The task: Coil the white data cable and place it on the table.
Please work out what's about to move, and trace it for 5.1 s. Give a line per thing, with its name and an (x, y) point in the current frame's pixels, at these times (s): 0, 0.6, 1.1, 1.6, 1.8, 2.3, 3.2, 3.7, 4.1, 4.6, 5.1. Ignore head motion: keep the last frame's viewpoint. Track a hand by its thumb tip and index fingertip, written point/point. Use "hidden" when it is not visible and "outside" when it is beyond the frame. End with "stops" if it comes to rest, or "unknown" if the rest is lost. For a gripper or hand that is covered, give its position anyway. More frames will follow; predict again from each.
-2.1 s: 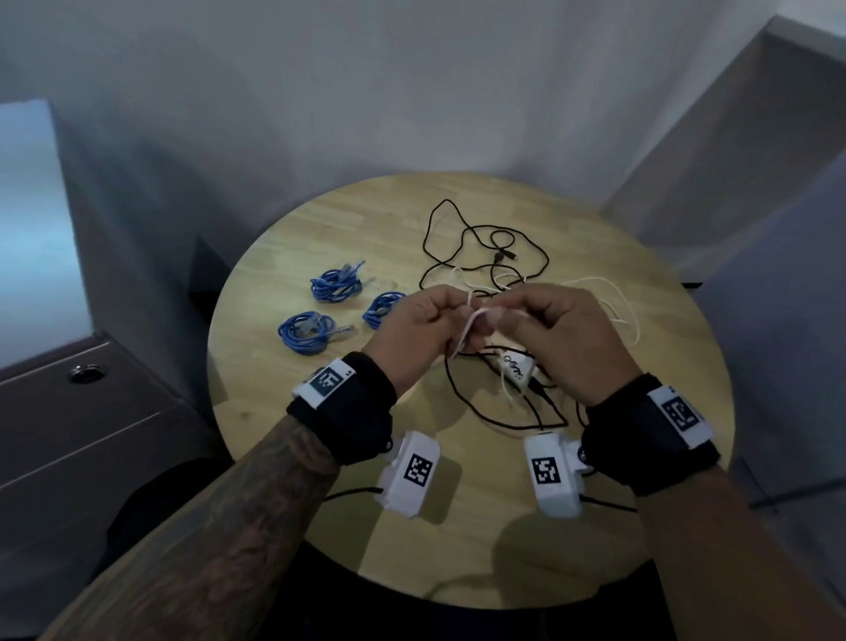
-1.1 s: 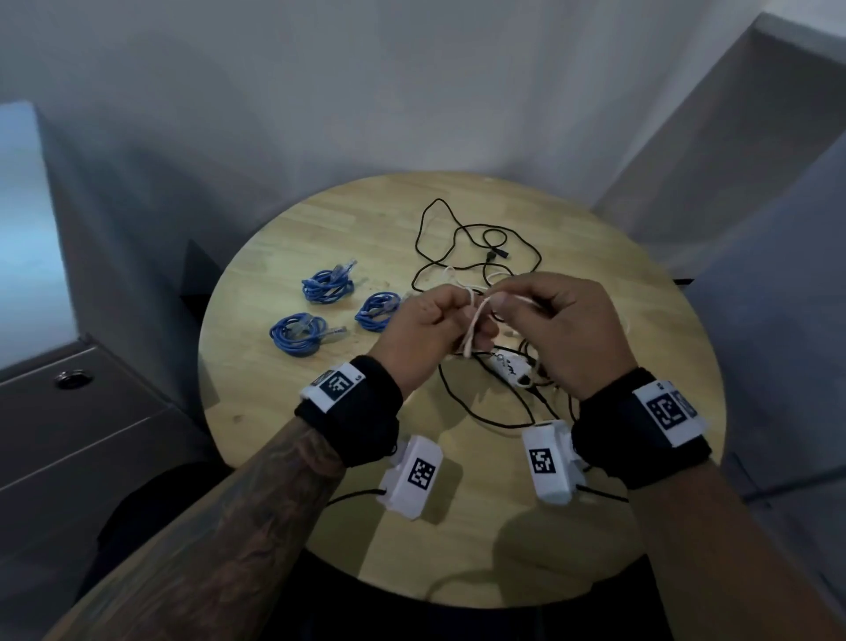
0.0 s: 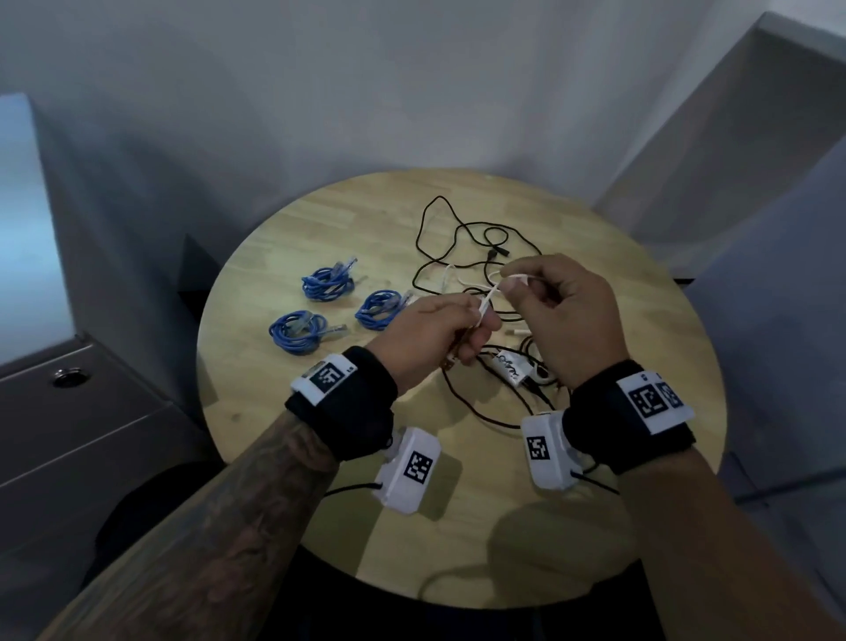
white data cable: (486, 304) (429, 286) (470, 307) (448, 295) (464, 326) (429, 294) (466, 315) (463, 315) (474, 317) stops
left hand: (472, 309)/(495, 327) (424, 264)/(437, 260) (465, 289)/(482, 293) (444, 279)/(456, 287) (470, 300)/(486, 321) (419, 259)/(438, 258) (456, 280)/(467, 299) (445, 276)/(454, 304) (455, 283)/(469, 305) (481, 311)/(482, 298) (488, 311)/(483, 292)
right hand: (510, 279)/(502, 275) (451, 335)/(459, 353) (499, 288)/(483, 296) (456, 318)/(451, 329) (480, 301)/(478, 303) (456, 333)/(440, 335) (478, 308)/(469, 287) (490, 309)/(476, 301) (491, 298)/(476, 281) (486, 284)/(495, 299) (489, 284)/(498, 300)

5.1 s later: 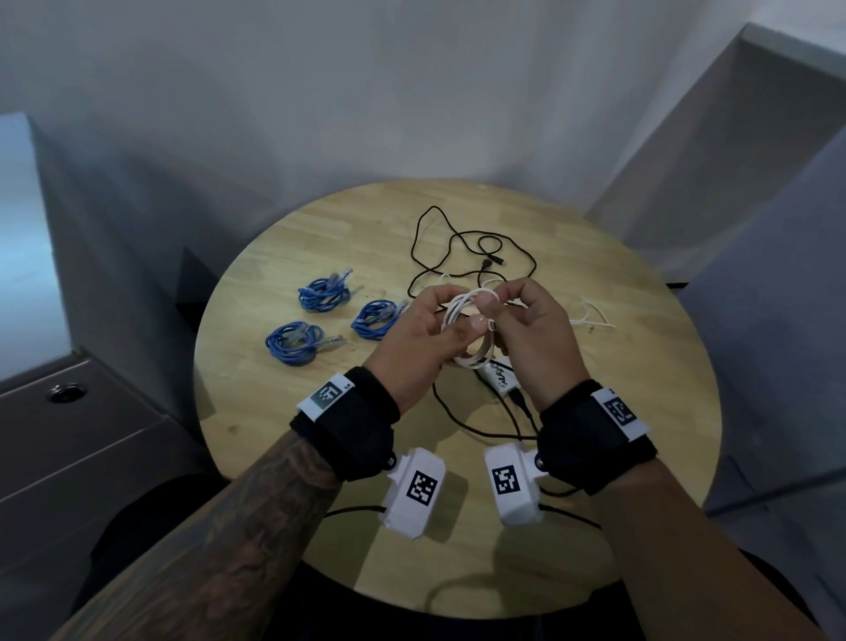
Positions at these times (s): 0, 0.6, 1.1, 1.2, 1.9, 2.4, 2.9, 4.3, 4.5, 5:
white data cable: (471, 325) (468, 340) (468, 339) (471, 339) (459, 340) (496, 357) (463, 332) (452, 348) (448, 339) (372, 382)
left hand: (480, 320)/(475, 301) (488, 317)/(486, 322) (478, 309)/(476, 317) (483, 322)/(483, 312) (471, 318)/(473, 330) (490, 342)/(488, 358) (453, 310)/(470, 313) (445, 309)/(451, 309) (442, 307)/(444, 314) (379, 337)/(381, 342)
right hand: (481, 293)/(490, 309) (480, 303)/(479, 314) (488, 301)/(485, 312) (485, 305)/(492, 313) (491, 304)/(492, 290) (547, 269)/(526, 282) (484, 318)/(466, 320) (474, 318)/(467, 304) (446, 341)/(461, 326) (470, 323)/(481, 327)

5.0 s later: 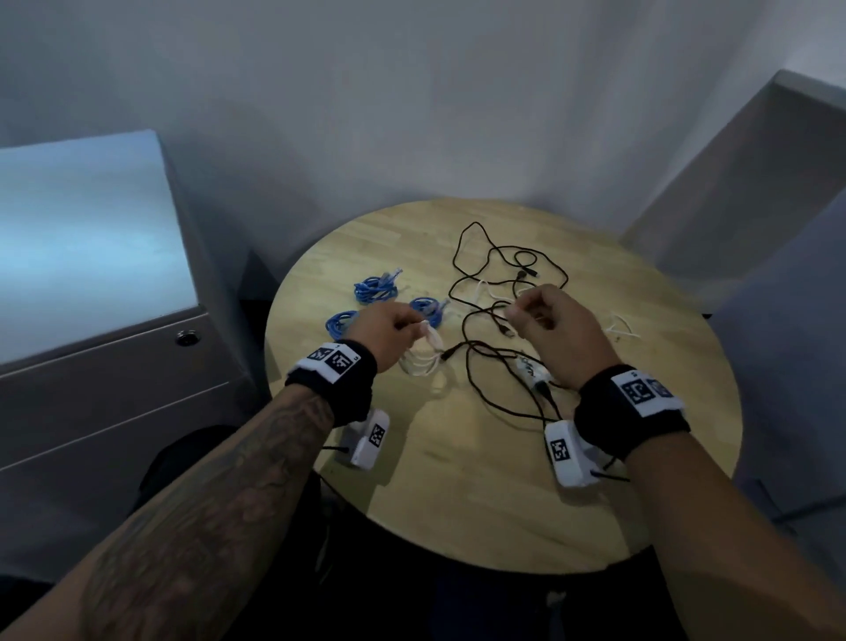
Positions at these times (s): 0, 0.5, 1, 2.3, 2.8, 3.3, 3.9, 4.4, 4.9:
white data cable: (422, 352) (382, 378) hidden (383, 363) stops
white data cable: (492, 293) (492, 293) (541, 289) (577, 252) (501, 340) (515, 319) (494, 281) (545, 292) (546, 277)
left hand: (426, 322)/(427, 327) (379, 345)/(369, 343) (496, 294)/(493, 299) (559, 314)/(569, 298) (503, 269)/(505, 295) (494, 282)/(489, 308) (483, 242)/(498, 229) (495, 287)/(488, 322) (431, 223)/(426, 248)
right hand: (507, 309)/(516, 315) (536, 344)/(543, 348) (561, 304)/(564, 314) (568, 248)/(564, 244) (550, 279)/(549, 305) (528, 293)/(533, 299) (461, 345)/(486, 352) (522, 297)/(526, 305) (566, 284)/(557, 306)

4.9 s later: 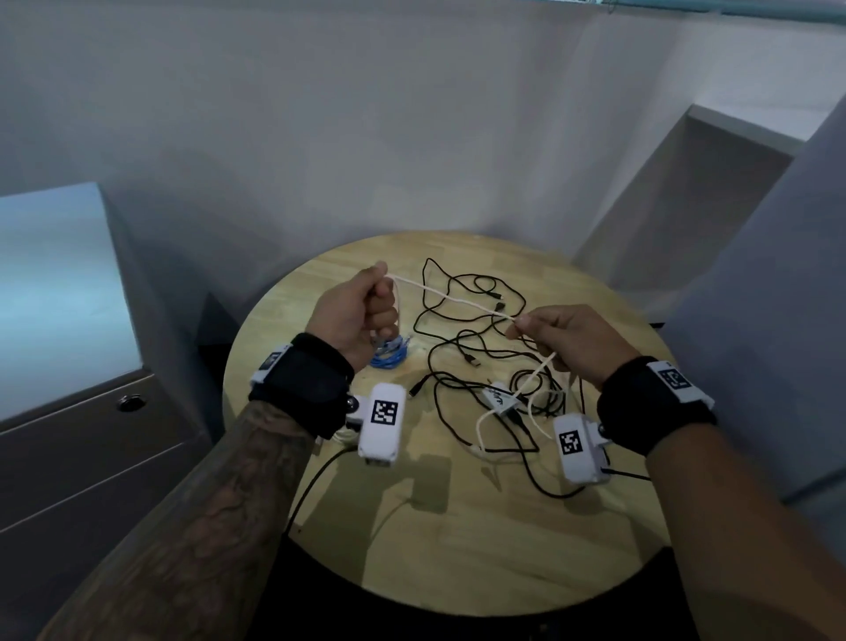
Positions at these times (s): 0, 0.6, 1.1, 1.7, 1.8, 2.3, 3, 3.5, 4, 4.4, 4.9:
white data cable: (496, 315) (460, 337) (471, 302) (470, 287) (484, 276) (429, 283) (414, 306) (413, 296) (442, 290) (475, 319) (442, 318)
left hand: (384, 265)/(380, 290) (443, 320)/(456, 325) (417, 280)/(411, 302) (401, 270)/(408, 286) (416, 278)/(425, 296) (357, 266)/(360, 266) (407, 280)/(419, 273) (391, 265)/(394, 256) (425, 284)/(437, 283) (464, 308)/(484, 316) (436, 297)/(446, 314)
right hand: (520, 315)/(514, 336) (462, 342)/(449, 334) (497, 300)/(483, 316) (495, 353)/(476, 358) (492, 327)/(462, 324) (512, 306)/(520, 326) (460, 317)/(459, 345) (457, 346)/(450, 364) (474, 287)/(461, 300) (516, 290)/(504, 298) (478, 306)/(464, 306)

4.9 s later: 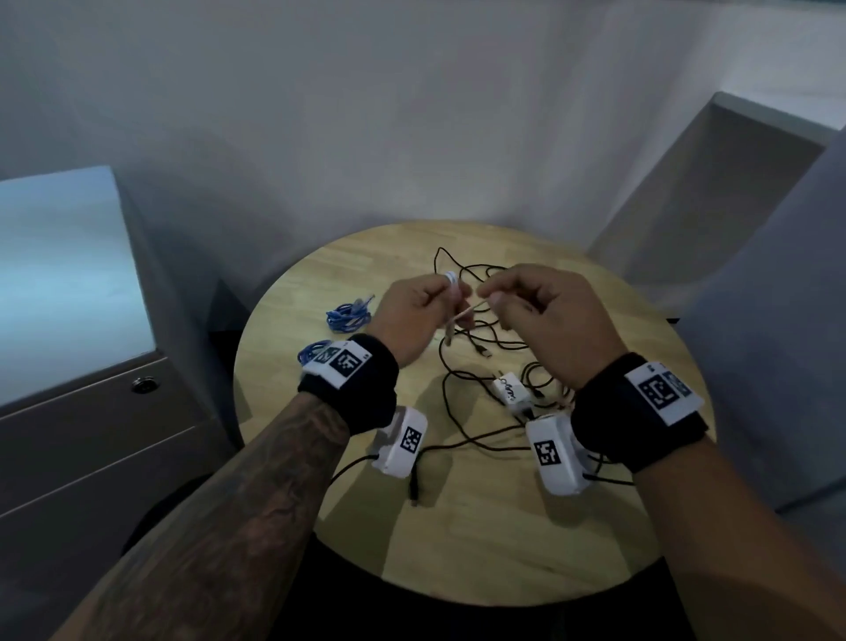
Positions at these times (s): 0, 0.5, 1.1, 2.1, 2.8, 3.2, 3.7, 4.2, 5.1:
white data cable: (457, 307) (427, 287) (485, 312) (479, 344) (483, 335) (490, 348) (486, 357) (497, 352) (478, 344)
left hand: (450, 286)/(461, 303) (411, 258)/(424, 251) (479, 284)/(482, 317) (465, 316)/(473, 341) (467, 321)/(487, 329) (485, 330)/(490, 344) (485, 321)/(482, 355) (491, 327)/(495, 349) (465, 328)/(476, 322)
right hand: (495, 295)/(480, 294) (453, 341)/(452, 365) (502, 296)/(487, 299) (504, 332)/(495, 325) (476, 325)/(475, 318) (502, 314)/(492, 323) (496, 319)/(486, 331) (510, 304)/(500, 318) (490, 330)/(476, 335)

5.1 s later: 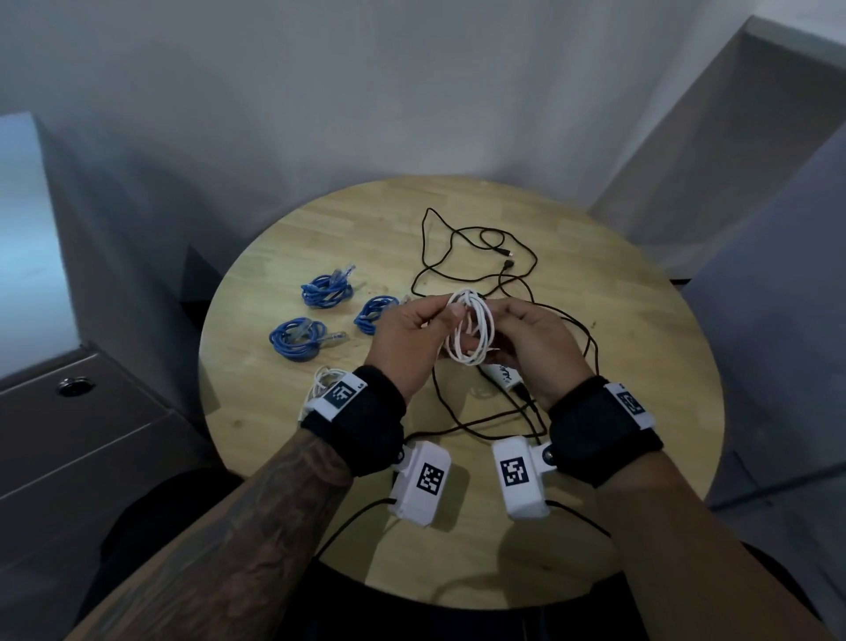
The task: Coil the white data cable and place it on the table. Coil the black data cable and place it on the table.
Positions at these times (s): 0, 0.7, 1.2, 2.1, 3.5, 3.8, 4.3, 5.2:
white data cable: (469, 326) (471, 323) (470, 309) (445, 337) hidden hidden (405, 362) (405, 362)
black cable with white label: (500, 390) (500, 390) (500, 390) (500, 390) (510, 336) (514, 351) (481, 352) (472, 346)
left hand: (454, 308)/(467, 300) (457, 305)/(476, 281) (452, 299)/(470, 291) (432, 314)/(439, 305) (449, 303)/(461, 306) (463, 333)/(477, 333) (430, 267)/(437, 253) (420, 259)/(440, 251)
right hand: (484, 311)/(467, 315) (466, 335)/(462, 313) (469, 303)/(478, 297) (466, 312)/(464, 316) (548, 314)/(539, 300) (557, 296)/(549, 294) (462, 364)/(441, 365) (479, 341)/(457, 347)

